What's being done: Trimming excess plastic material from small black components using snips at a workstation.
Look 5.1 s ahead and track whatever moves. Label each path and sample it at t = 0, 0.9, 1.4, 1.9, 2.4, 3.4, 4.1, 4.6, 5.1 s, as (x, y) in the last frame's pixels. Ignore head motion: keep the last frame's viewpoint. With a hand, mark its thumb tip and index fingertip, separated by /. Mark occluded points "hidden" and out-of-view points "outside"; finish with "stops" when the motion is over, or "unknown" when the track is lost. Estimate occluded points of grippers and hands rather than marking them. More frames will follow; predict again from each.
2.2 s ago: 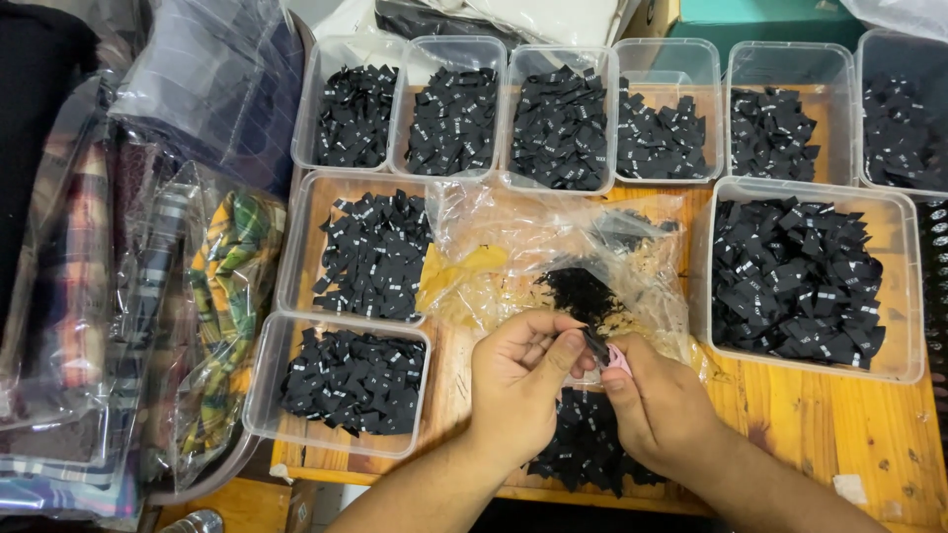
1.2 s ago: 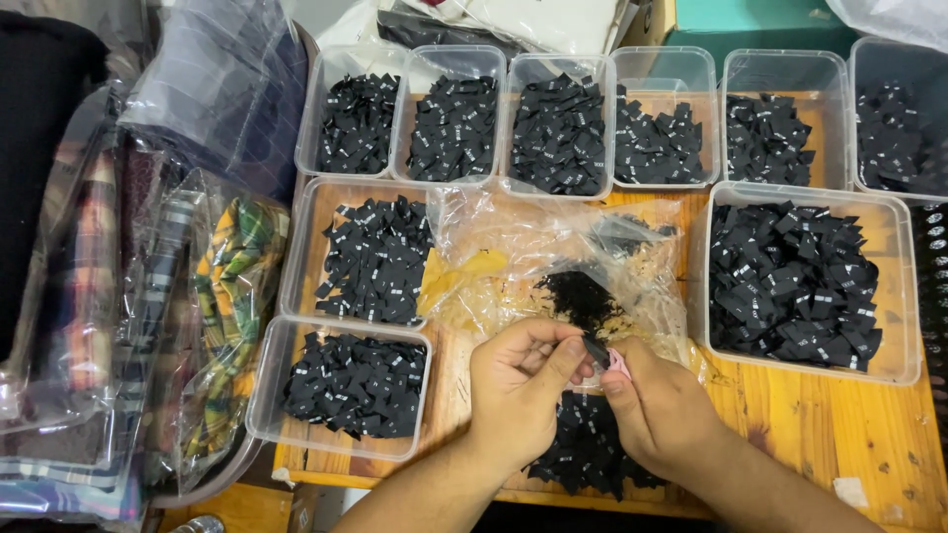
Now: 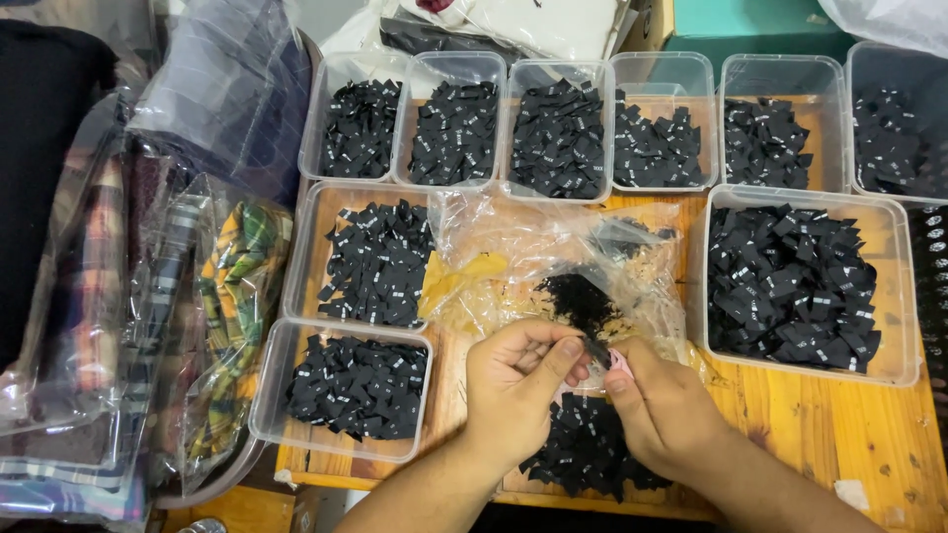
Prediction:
pink-handled snips: (615, 361) (624, 361) (643, 354) (642, 358) (639, 358) (661, 354) (619, 364) (617, 371) (617, 372)
small black tag with white print: (584, 338) (591, 343) (589, 337) (583, 353) (578, 339) (608, 348) (571, 339) (573, 344) (574, 347)
left hand: (578, 346)/(581, 337) (583, 350)/(583, 342) (579, 344)/(578, 331) (583, 358)/(576, 349) (582, 352)/(574, 326) (608, 366)/(606, 344) (562, 343)/(563, 332) (562, 348)/(565, 341) (569, 353)/(569, 347)
right hand: (612, 377)/(605, 375) (622, 372)/(615, 382) (652, 362)/(637, 396) (654, 366)/(633, 396) (648, 368)/(629, 395) (617, 360)/(616, 360) (619, 375)/(606, 375) (612, 381)/(604, 369) (614, 385)/(607, 369)

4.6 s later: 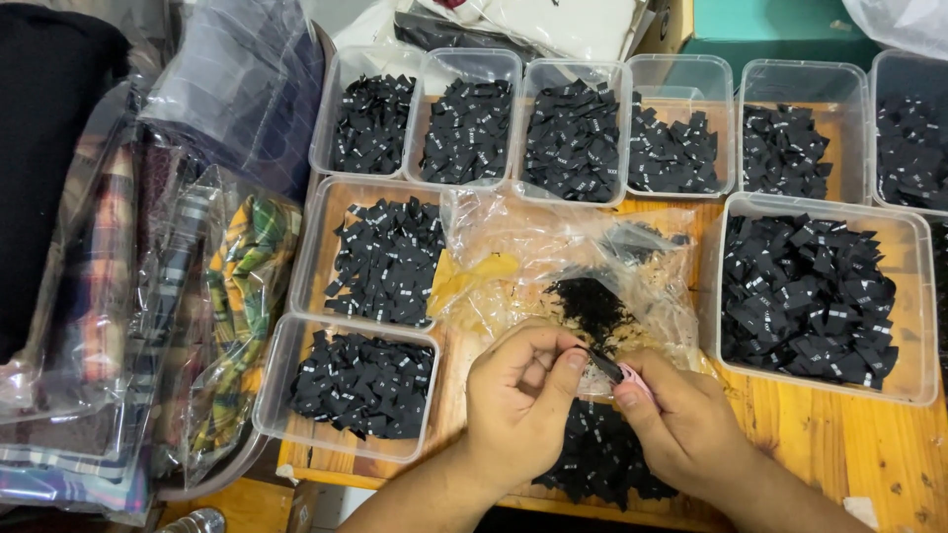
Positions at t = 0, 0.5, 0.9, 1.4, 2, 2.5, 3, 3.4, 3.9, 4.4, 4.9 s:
pink-handled snips: (628, 378) (629, 378) (629, 379) (631, 380) (661, 366) (635, 381) (644, 375) (658, 371) (649, 383) (644, 380) (641, 392)
left hand: (576, 354)/(579, 347) (582, 359)/(583, 353) (584, 360)/(585, 356) (585, 360)/(584, 358) (575, 360)/(589, 335) (554, 178)/(569, 162) (557, 172)/(576, 147) (567, 408)/(594, 375) (536, 431)/(577, 407) (571, 438)/(579, 434) (582, 425)/(580, 429)
right hand: (623, 388)/(615, 375) (625, 391)/(617, 375) (625, 393)/(621, 393) (631, 393)/(626, 399) (674, 373)/(654, 405) (644, 393)/(621, 413) (655, 386)/(635, 412) (670, 386)/(646, 405) (660, 394)/(637, 416) (656, 392)/(642, 424) (608, 414)/(599, 403)

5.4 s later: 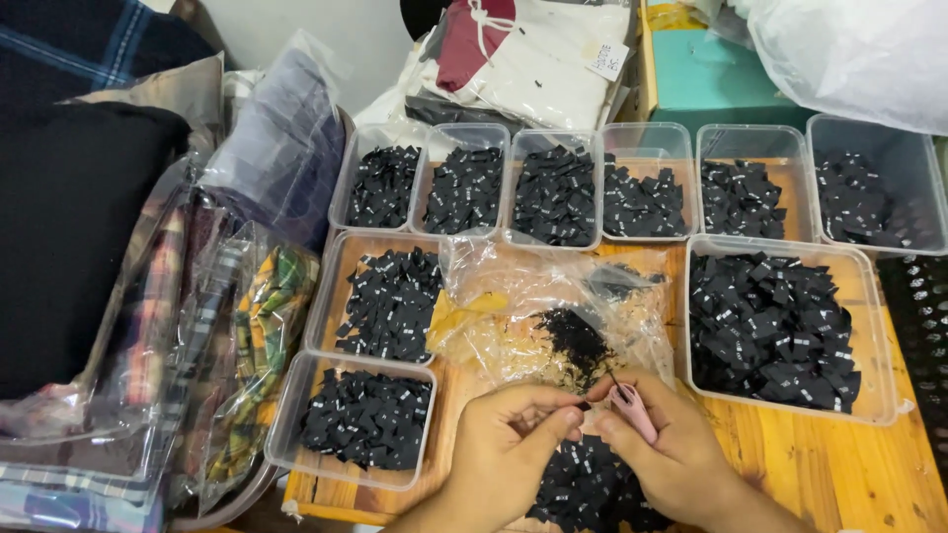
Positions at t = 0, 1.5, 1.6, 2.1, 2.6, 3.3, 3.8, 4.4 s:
pink-handled snips: (627, 401) (593, 412) (594, 413) (594, 412) (595, 411) (605, 399) stops
small black tag with white print: (582, 406) (562, 389) (562, 388) (558, 387) (557, 386) (552, 373) (554, 372) (544, 365)
left hand: (580, 417)/(583, 406) (559, 395)/(557, 391) (558, 395)/(559, 392) (555, 392)/(559, 398) (555, 393)/(557, 395) (538, 371)/(553, 363) (555, 381)/(555, 369) (548, 376)/(551, 343)
right hand: (603, 416)/(595, 397) (595, 423)/(591, 427) (594, 424)/(591, 429) (592, 424)/(595, 434) (593, 422)/(601, 433) stops

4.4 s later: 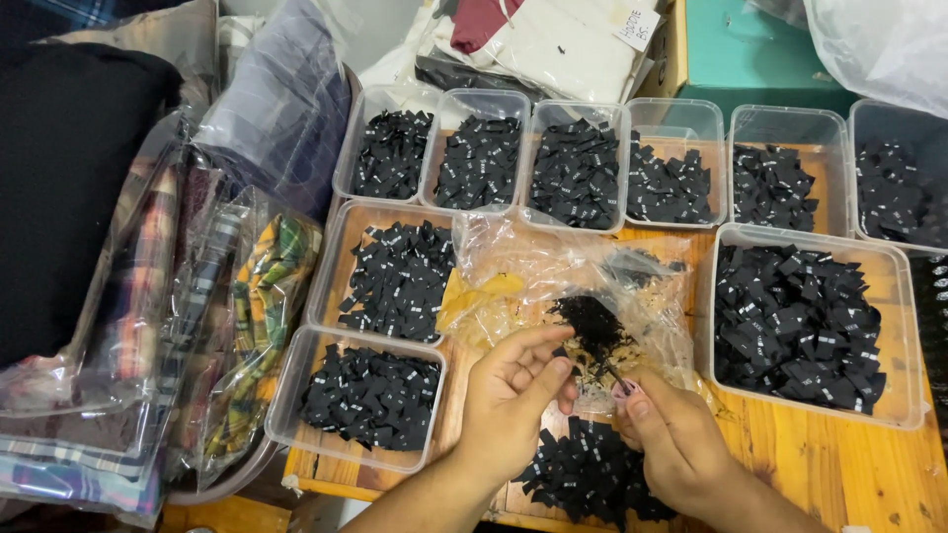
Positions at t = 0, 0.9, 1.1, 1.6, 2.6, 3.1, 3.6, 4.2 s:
pink-handled snips: (625, 389) (616, 388) (612, 390) (609, 393) stops
small black tag with white print: (563, 352) (566, 359) (573, 362) (579, 372) stops
left hand: (567, 365)/(571, 330) (570, 369)/(573, 345) (572, 371)/(574, 356) (576, 378)/(578, 370) (570, 377)/(574, 376) (569, 378)/(571, 372) (573, 379)/(576, 378) (574, 384)/(574, 381)
right hand: (634, 397)/(622, 427) (621, 397)/(613, 416) (613, 403)/(612, 408) (611, 408)/(605, 407) stops

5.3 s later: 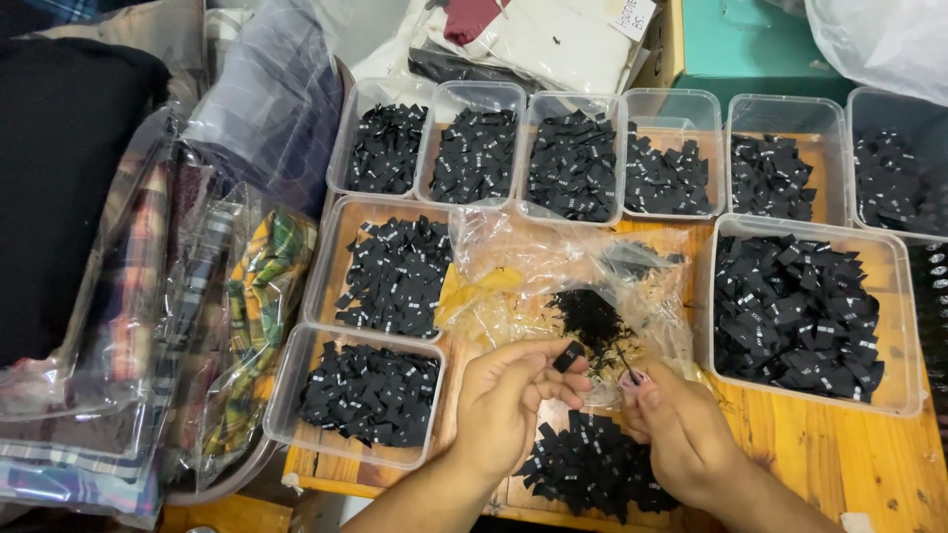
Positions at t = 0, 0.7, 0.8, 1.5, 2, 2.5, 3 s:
pink-handled snips: (634, 379) (645, 378) (646, 379) (722, 437) (807, 469) (823, 456) (769, 424)
small black tag with white print: (569, 357) (577, 361) (577, 364) (783, 158) hidden hidden hidden
left hand: (542, 357)/(570, 344) (572, 374)/(577, 358) (573, 376)/(577, 362) (774, 165)/(776, 163) (926, 176)/(937, 180) outside (688, 392)/(727, 364)
right hand: (645, 386)/(633, 423) (661, 385)/(633, 416) (660, 386)/(635, 419) (750, 455)/(689, 440) (851, 502)/(752, 454) (899, 502)/(756, 444) (801, 462)/(743, 439)

